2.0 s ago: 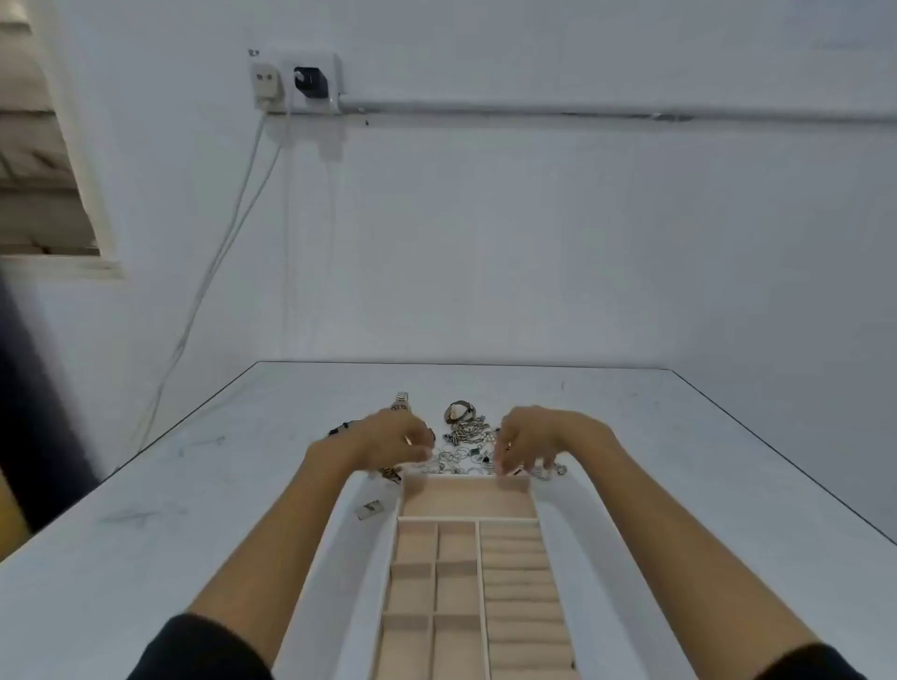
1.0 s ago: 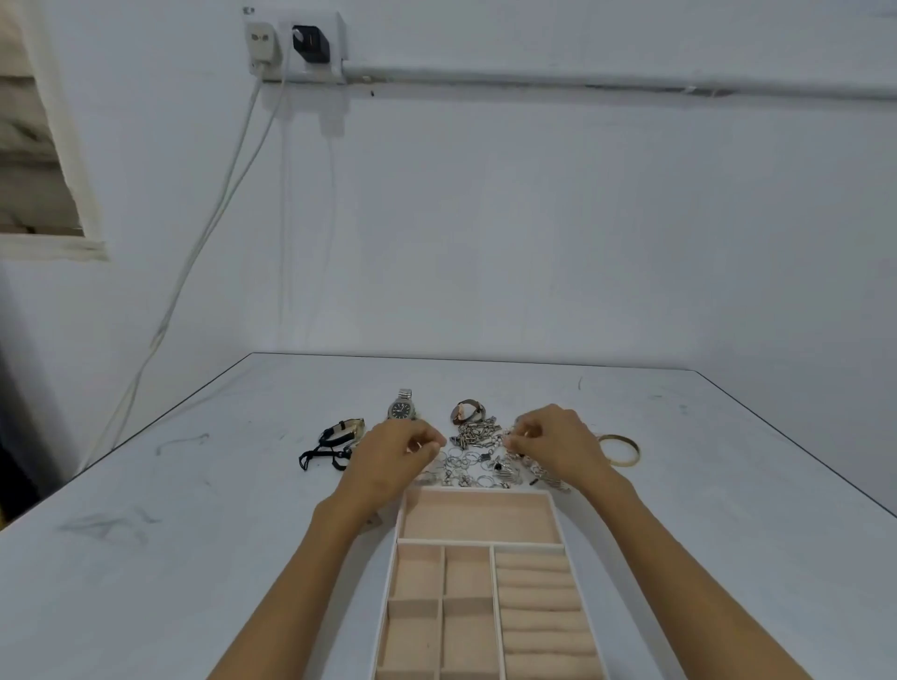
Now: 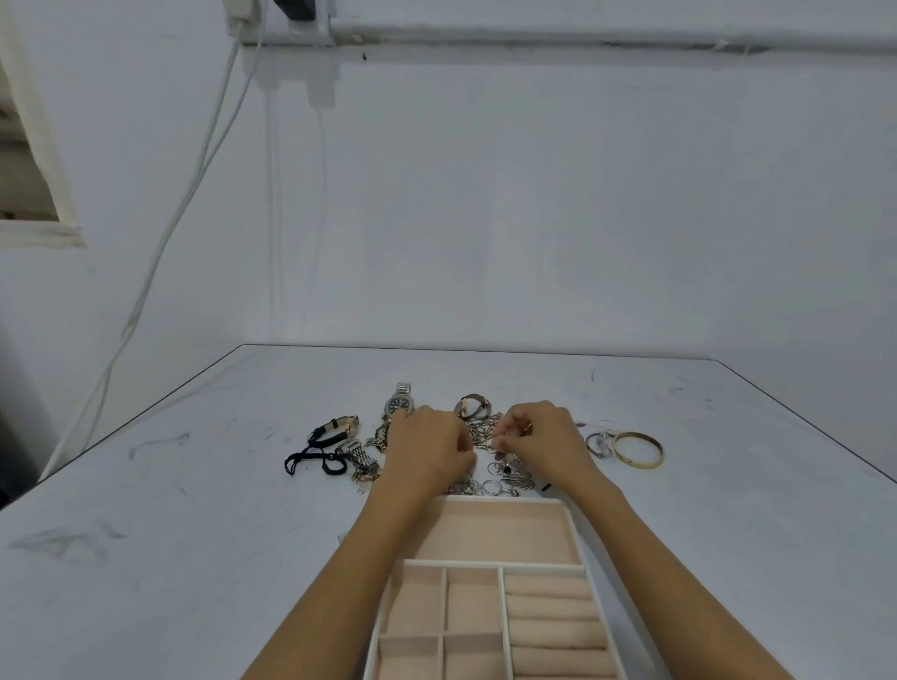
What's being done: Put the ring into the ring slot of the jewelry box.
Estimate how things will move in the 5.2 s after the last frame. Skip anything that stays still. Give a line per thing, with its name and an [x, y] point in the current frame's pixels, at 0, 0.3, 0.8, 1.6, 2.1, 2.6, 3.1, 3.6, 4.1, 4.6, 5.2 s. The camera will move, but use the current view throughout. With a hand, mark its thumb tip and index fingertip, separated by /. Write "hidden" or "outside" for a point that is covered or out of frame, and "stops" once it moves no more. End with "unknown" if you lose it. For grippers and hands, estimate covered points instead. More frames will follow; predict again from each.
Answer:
thin metal ring: [491, 447] [500, 443] [509, 446] [552, 545] [565, 585] [562, 591] [566, 589] [566, 589] [573, 593] stops
thin metal ring: hidden hidden hidden [520, 498] [524, 550] [523, 554] [523, 559] [519, 562] [518, 573] [520, 580] [520, 582]
left hand: [472, 443]/[469, 443] [471, 444]/[462, 444] [477, 440]/[472, 443] [524, 504]/[518, 495] [536, 560]/[525, 545] [535, 563]/[527, 551] [538, 570]/[524, 555] [535, 572]/[523, 557] [539, 586]/[527, 564] [542, 595]/[533, 575] [543, 584]/[535, 572]
right hand: [493, 444]/[492, 442] [501, 442]/[507, 439] [510, 443]/[513, 440] [560, 552]/[559, 541] [570, 594]/[571, 577] [569, 587]/[567, 581] [565, 596]/[565, 583] [562, 589]/[557, 572] [589, 521]/[566, 503] [596, 570]/[583, 514] [597, 568]/[583, 513]

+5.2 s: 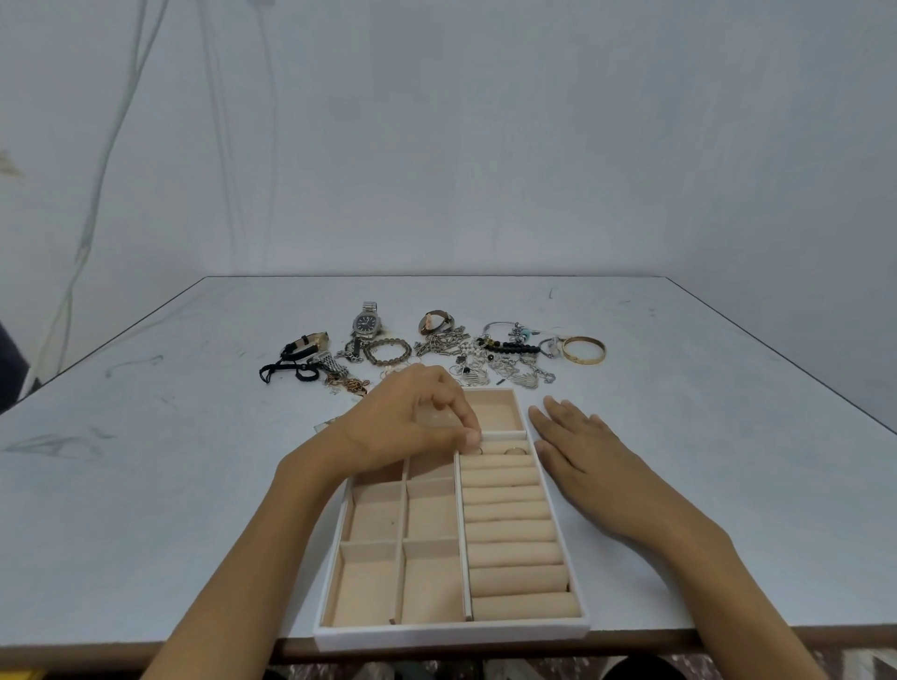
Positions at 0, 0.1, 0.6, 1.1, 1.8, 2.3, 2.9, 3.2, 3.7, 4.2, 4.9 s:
left hand: [487, 439]/[482, 433] [489, 444]/[484, 436] [488, 447]/[483, 432] [390, 356]/[393, 362] [408, 353]/[411, 357] [412, 357]/[414, 360] [405, 353]/[407, 359] [412, 365]/[414, 362] [410, 358]/[409, 354] [413, 362]/[406, 353] [417, 340]/[416, 339]
right hand: [538, 436]/[530, 397] [538, 436]/[528, 398] [537, 438]/[527, 399] [542, 377]/[522, 376] [433, 358]/[423, 359] [432, 359]/[422, 364] [438, 357]/[425, 362] [432, 364]/[420, 360] [441, 360]/[416, 362] [442, 364]/[431, 362] [452, 343]/[455, 333]

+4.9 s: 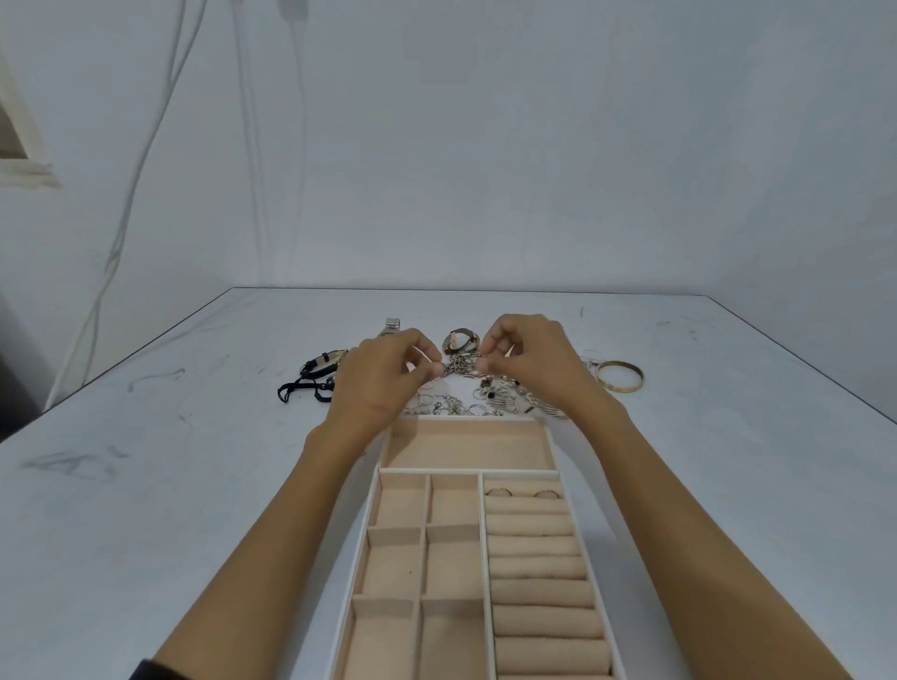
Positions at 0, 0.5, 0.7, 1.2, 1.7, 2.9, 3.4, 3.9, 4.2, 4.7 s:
thin metal ring: [478, 366] [549, 459] [547, 500] [551, 509] stops
thin metal ring: [440, 369] [488, 434] [493, 457] [490, 459] [489, 461] [502, 504] stops
left hand: [441, 364]/[440, 363] [488, 432]/[485, 427] [496, 451]/[490, 446] [493, 452]/[490, 446] [493, 457]/[490, 451] [513, 501]/[509, 493] [515, 502]/[521, 492] [518, 504]/[514, 499] [516, 507]/[514, 502] [497, 480]/[511, 476]
right hand: [478, 367]/[482, 357] [542, 458]/[549, 452] [541, 500]/[548, 495] [546, 506]/[548, 506] [542, 498]/[542, 493] [578, 488]/[571, 437] stops

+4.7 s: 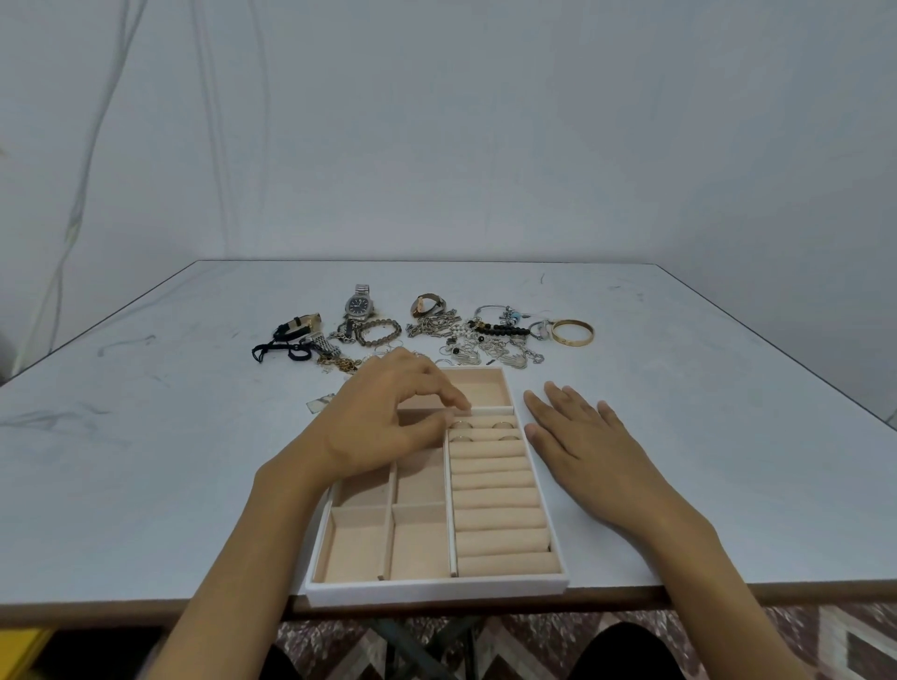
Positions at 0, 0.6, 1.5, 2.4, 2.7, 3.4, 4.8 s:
thin metal ring: hidden hidden hidden hidden hidden [420, 324] [508, 453]
thin metal ring: hidden hidden hidden hidden hidden [388, 330] [453, 405]
left hand: [458, 409]/[471, 409] [457, 415]/[477, 417] [363, 335]/[382, 336] [388, 334]/[383, 337] [387, 337]/[386, 338] [391, 331]/[386, 327] [455, 398]/[453, 394]
right hand: [530, 422]/[525, 383] [531, 421]/[525, 382] [522, 376]/[521, 376] [399, 338]/[398, 332] [403, 339]/[406, 331] [423, 323]/[426, 316] [503, 459]/[511, 450]

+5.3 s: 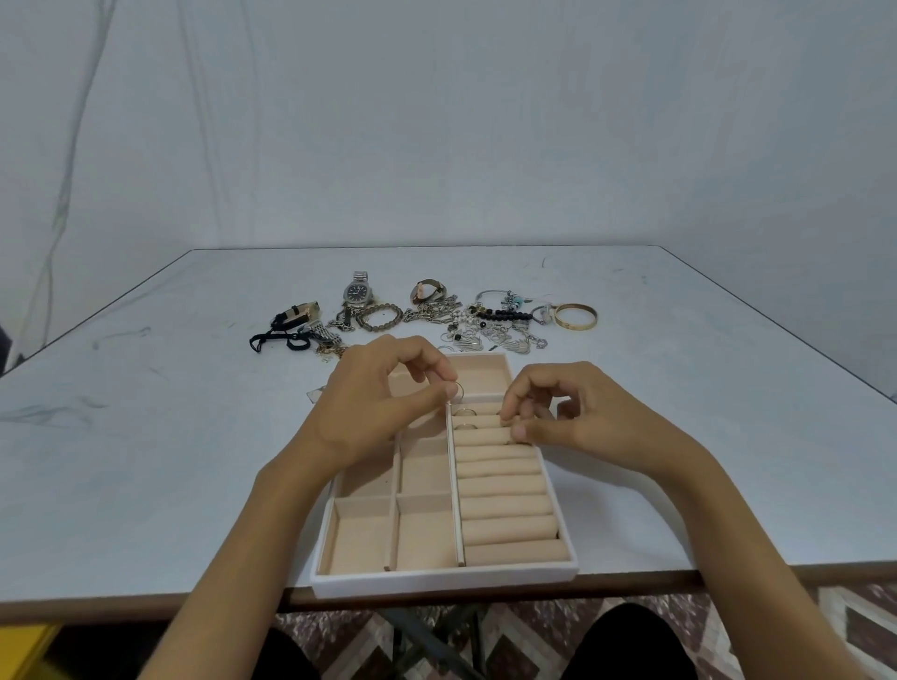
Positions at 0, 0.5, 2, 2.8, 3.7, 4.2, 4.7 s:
thin metal ring: [455, 393] [463, 398] [472, 441] stops
left hand: [458, 387]/[454, 382] [466, 395]/[459, 387] [480, 436]/[481, 428] [464, 425]/[483, 435] [401, 335]/[419, 331] [449, 343]/[447, 339] [419, 317]/[415, 314]
right hand: [509, 432]/[507, 424] [532, 382]/[520, 379] [537, 421]/[536, 378] [537, 422]/[535, 378] [541, 392]/[528, 390] [485, 322]/[480, 327] [442, 338]/[454, 343]

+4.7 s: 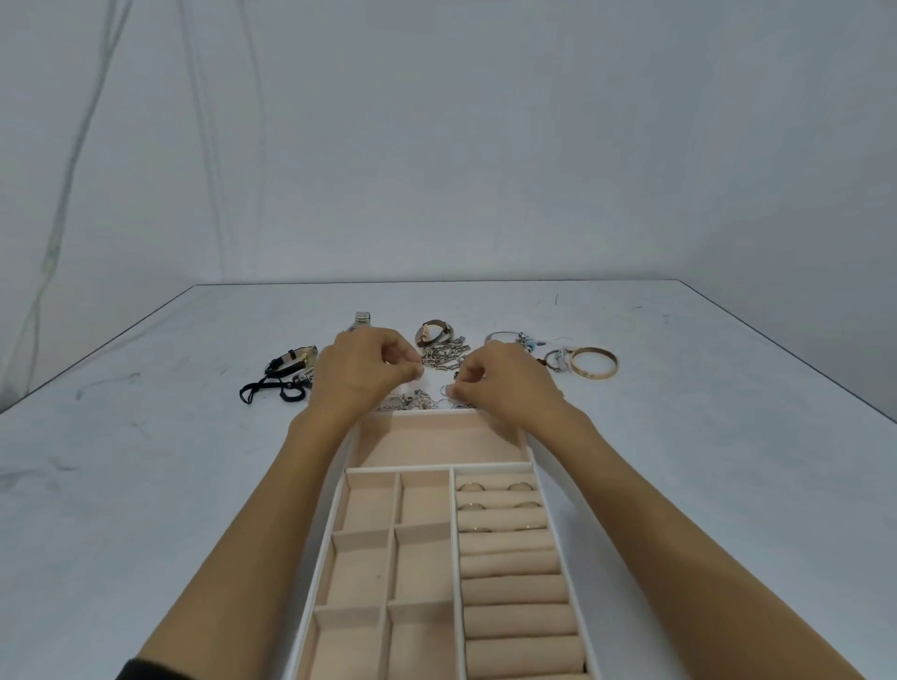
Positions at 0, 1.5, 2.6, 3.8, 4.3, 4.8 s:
thin metal ring: hidden [469, 354] [531, 546] [538, 552] stops
thin metal ring: [419, 373] [426, 374] [472, 480] [472, 495] [484, 549] [486, 556]
left hand: [423, 366]/[418, 364] [436, 368]/[423, 364] [472, 483]/[458, 470] [477, 496]/[460, 476] [491, 546]/[483, 521] [497, 553]/[497, 533]
right hand: [448, 389]/[461, 394] [464, 354]/[480, 356] [522, 539]/[531, 539] [576, 479]/[556, 459] [562, 497]/[554, 444] [562, 499]/[554, 444]

